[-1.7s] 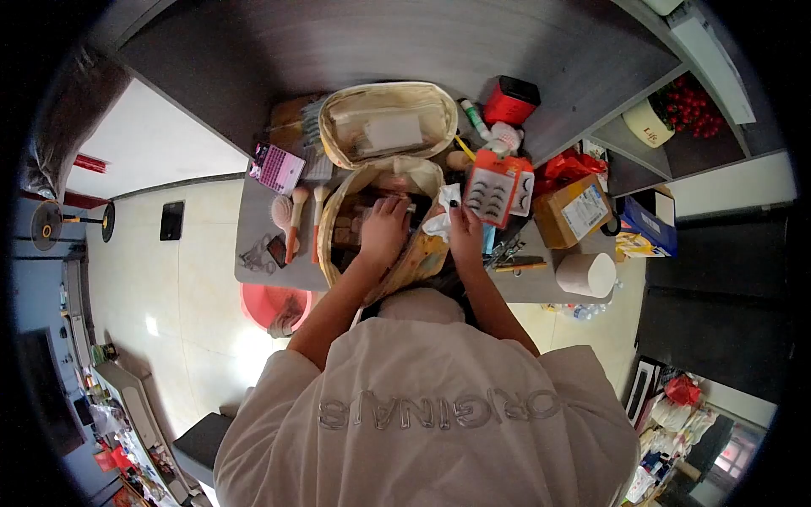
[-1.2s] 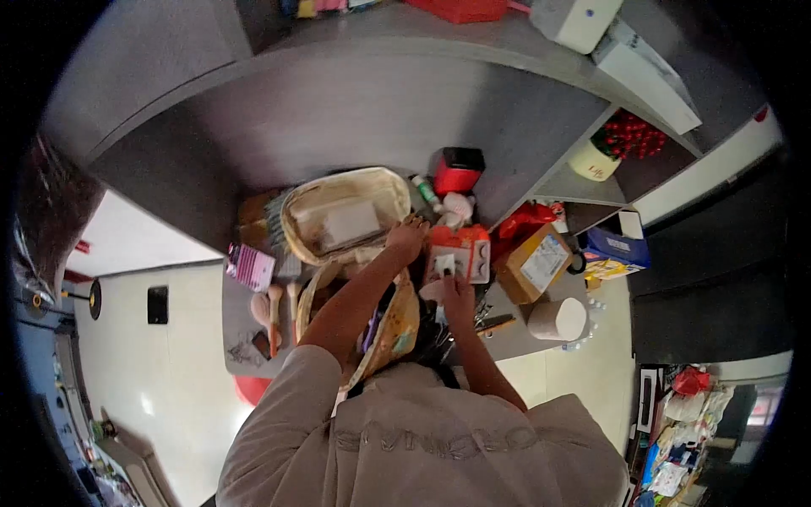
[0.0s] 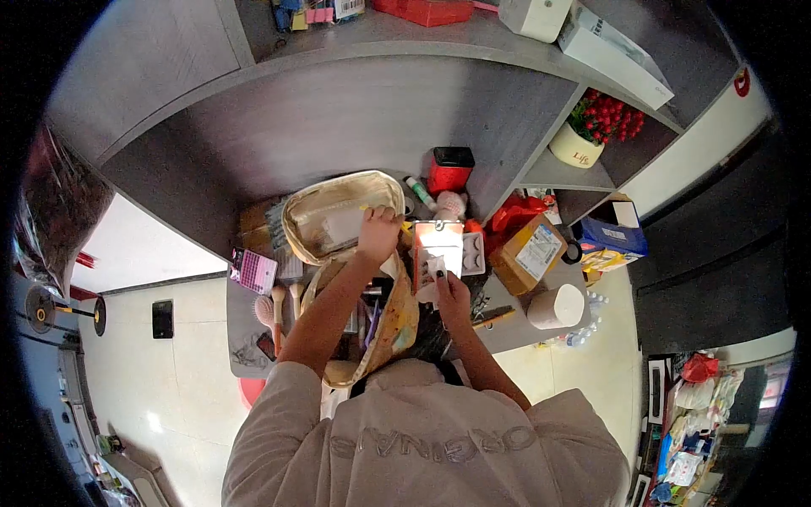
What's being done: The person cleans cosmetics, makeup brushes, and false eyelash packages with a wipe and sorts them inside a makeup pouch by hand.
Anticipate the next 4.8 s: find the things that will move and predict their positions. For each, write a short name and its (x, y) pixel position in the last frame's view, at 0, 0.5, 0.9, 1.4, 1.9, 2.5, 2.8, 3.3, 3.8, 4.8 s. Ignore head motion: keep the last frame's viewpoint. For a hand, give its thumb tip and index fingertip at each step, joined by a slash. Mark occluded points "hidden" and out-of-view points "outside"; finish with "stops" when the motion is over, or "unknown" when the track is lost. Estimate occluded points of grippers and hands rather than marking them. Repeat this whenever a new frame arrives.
white wipe: (432, 276) (415, 280) (398, 279) (389, 292) (415, 274) (399, 278) (383, 287) (407, 275) (391, 295) (403, 284)
yellow cosmetic pen: (387, 218) (378, 262) (368, 281) (379, 280) (369, 282) (396, 290) (394, 277) (389, 302) (394, 289) (365, 301)
left hand: (395, 230)/(397, 219) (386, 274)/(398, 259) (380, 298)/(388, 280) (378, 296)/(376, 280) (369, 296)/(370, 287) (386, 304)/(382, 295) (371, 300)/(384, 300) (387, 315)/(382, 298) (380, 315)/(377, 289) (352, 298)/(356, 295)
right hand: (440, 277)/(437, 281) (423, 284)/(421, 287) (404, 295)/(406, 296) (393, 307)/(397, 304) (414, 289)/(418, 269) (402, 280)/(411, 264) (385, 296)/(384, 283) (411, 278)/(407, 272) (390, 299)/(386, 291) (403, 290)/(395, 290)

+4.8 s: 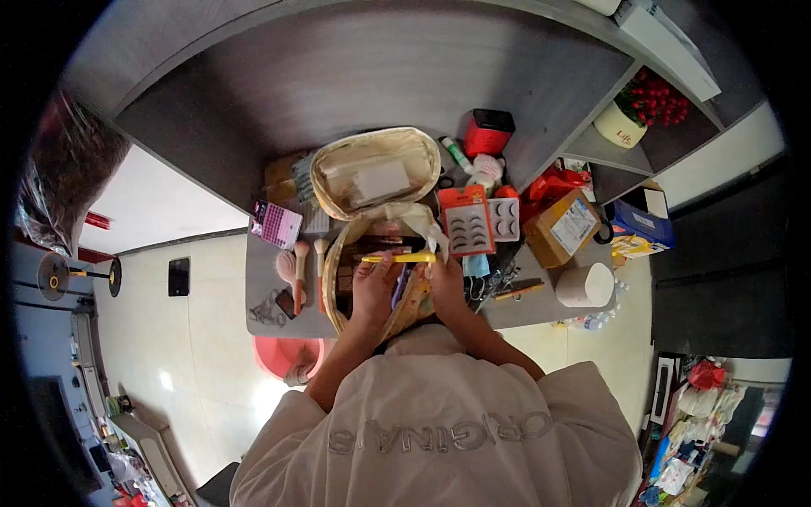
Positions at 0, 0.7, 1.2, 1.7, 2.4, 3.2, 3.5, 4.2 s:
white wipe: (437, 245) (442, 246) (450, 241) (484, 244) (497, 241) (455, 226) (404, 255) (390, 260)
yellow cosmetic pen: (398, 259) (401, 264) (371, 279) (389, 278) (387, 262) hidden hidden hidden
orange false eyelash package: (466, 221) (466, 221) (466, 221) (466, 221) (466, 221) (406, 227) (405, 226) (393, 226)
left hand: (384, 255)/(389, 253) (401, 264)/(398, 263) (364, 271)/(332, 248) (385, 272)/(373, 247) (421, 276)/(418, 258) (407, 253)/(404, 240) (388, 251)/(398, 242) (374, 245)/(384, 230)
right hand: (437, 251)/(428, 250) (436, 251)/(429, 244) (447, 248)/(455, 240) (481, 248)/(496, 239) (490, 245)/(496, 243) (457, 241)/(467, 208) (423, 265)/(419, 233) (413, 277)/(399, 254)

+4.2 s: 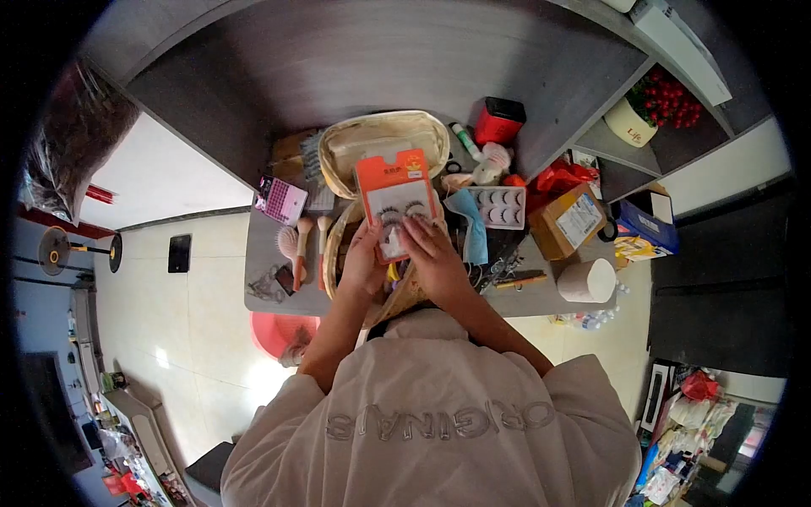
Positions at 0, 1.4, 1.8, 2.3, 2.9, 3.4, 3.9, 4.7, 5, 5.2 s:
white wipe: (394, 237) (432, 187) (438, 196) (421, 214) (401, 235) (382, 260) (389, 240) (416, 227) (425, 224) (425, 226)
orange false eyelash package: (399, 204) (430, 230) (428, 233) (429, 215) (424, 227) (404, 219) (405, 219) (370, 213) (383, 241) (378, 238)
left hand: (379, 220)/(390, 207) (427, 249)/(421, 214) (422, 251)/(418, 216) (414, 226)/(402, 195) (379, 227)/(406, 218) (374, 227)/(393, 213) (371, 223)/(392, 213) (363, 242)/(359, 211) (395, 268)/(386, 237) (400, 260)/(387, 232)
right hand: (417, 256)/(404, 231) (454, 207)/(446, 194) (459, 211)/(453, 198) (444, 229)/(438, 220) (420, 244)/(411, 228) (411, 266)/(398, 256) (412, 256)/(398, 242) (434, 241)/(429, 228) (443, 237)/(440, 223) (444, 238)/(440, 224)

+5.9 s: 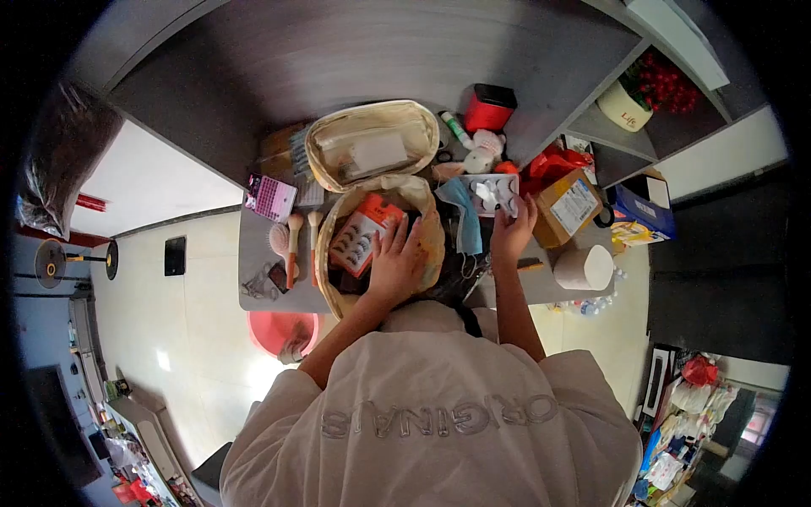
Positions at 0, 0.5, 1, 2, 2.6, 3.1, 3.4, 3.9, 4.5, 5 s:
white wipe: (487, 198) (491, 204) (477, 199) hidden (396, 209) (412, 209) (393, 227) (368, 261) (400, 226) (378, 246)
white false eyelash tray: (492, 195) (488, 195) (450, 177) (417, 242) (402, 233) (402, 237) (391, 237) (366, 234) (385, 234) (381, 246)
left hand: (422, 256)/(417, 221) (430, 260)/(424, 225) (427, 233)/(415, 212) (407, 235)/(412, 228) (383, 226)/(397, 222) (382, 228)/(395, 227) (370, 228)/(383, 226) (344, 227)/(359, 219) (367, 236)/(359, 216) (353, 234)/(384, 222)
right hand: (501, 210)/(516, 196) (506, 212)/(512, 207) (485, 212)/(491, 210) (434, 232)/(431, 211) (413, 229)/(406, 198) (424, 225)/(416, 204) (414, 243)/(401, 223) (396, 276)/(383, 260) (406, 250)/(399, 238) (396, 250)/(391, 239)

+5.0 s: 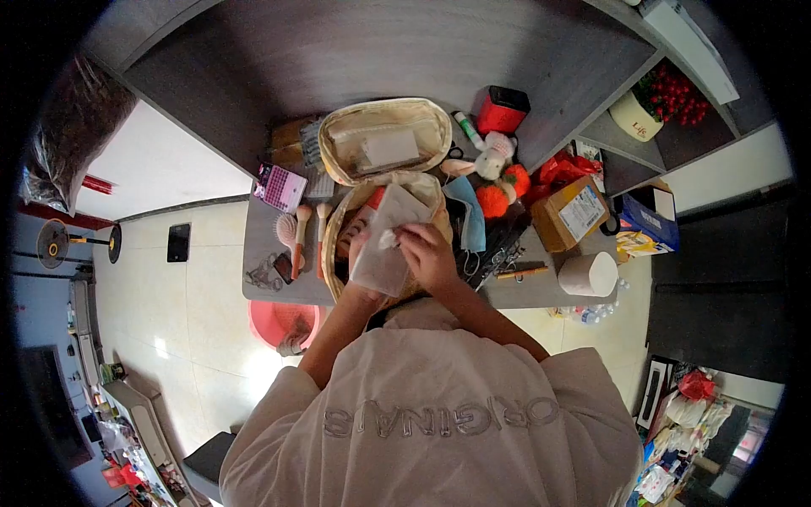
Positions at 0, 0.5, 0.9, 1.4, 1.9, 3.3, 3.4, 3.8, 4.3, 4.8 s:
white wipe: (388, 240) (377, 245) (392, 235) (425, 247) (428, 250) (388, 246) (382, 252) (374, 248) (370, 237) (379, 214)
white false eyelash tray: (390, 240) (380, 231) (367, 225) (382, 230) (403, 238) (285, 248) stops
pink hairbrush: (286, 229) (286, 229) (286, 229) (286, 229) (286, 229) (286, 229) (286, 229) (283, 225) (284, 219) (294, 200)
left hand: (363, 226)/(395, 216) (355, 226)/(378, 215) (380, 236)/(359, 206) (399, 258)/(391, 217) (405, 266)/(409, 239) (294, 231)/(273, 215) (286, 225)/(266, 210) (294, 223)/(283, 213) (294, 222)/(280, 209) (284, 195)/(291, 182)
right hand: (405, 245)/(401, 233) (390, 257)/(384, 241) (411, 245)/(407, 234) (440, 249)/(437, 246) (438, 247)/(436, 243) (405, 254)/(403, 246) (400, 259)/(397, 250) (390, 255)/(387, 247) (386, 248)/(385, 238) (388, 224)/(390, 210)

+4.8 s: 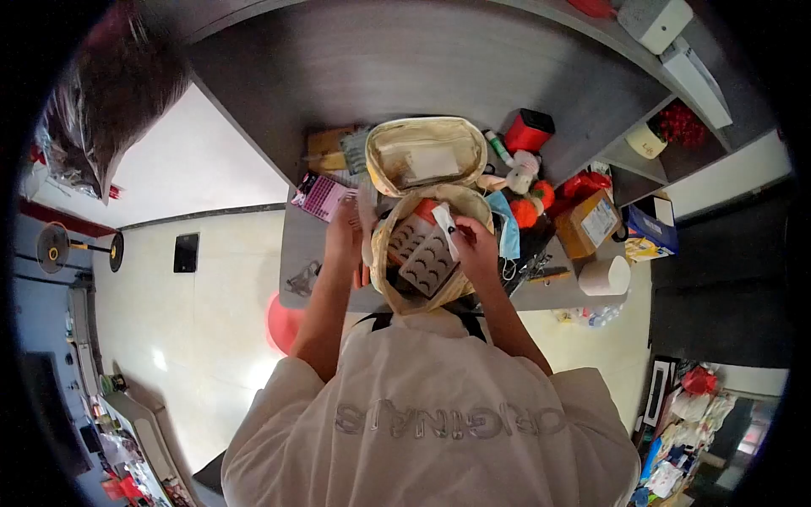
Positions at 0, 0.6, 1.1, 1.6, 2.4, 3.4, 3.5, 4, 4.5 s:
white wipe: (445, 223) (393, 228) (428, 224) (433, 236) (433, 244) (383, 227) (379, 227) (386, 226) (391, 231)
pink hairbrush: (365, 207) (417, 209) (417, 217) (418, 230) (407, 223) (410, 232) stops
left hand: (354, 202)/(357, 190) (394, 210)/(412, 202) (415, 216)/(419, 199) (417, 225)/(424, 216) (410, 226)/(411, 216) (367, 215)/(390, 211) (363, 216)/(383, 210) (383, 222)/(395, 213) (391, 227)/(402, 219)
right hand: (453, 232)/(454, 220) (416, 249)/(406, 223) (425, 251)/(428, 224) (429, 256)/(425, 240) (437, 260)/(447, 247) (428, 261)/(432, 264) (429, 262)/(432, 264) (427, 262)/(434, 263) (427, 263)/(432, 269)

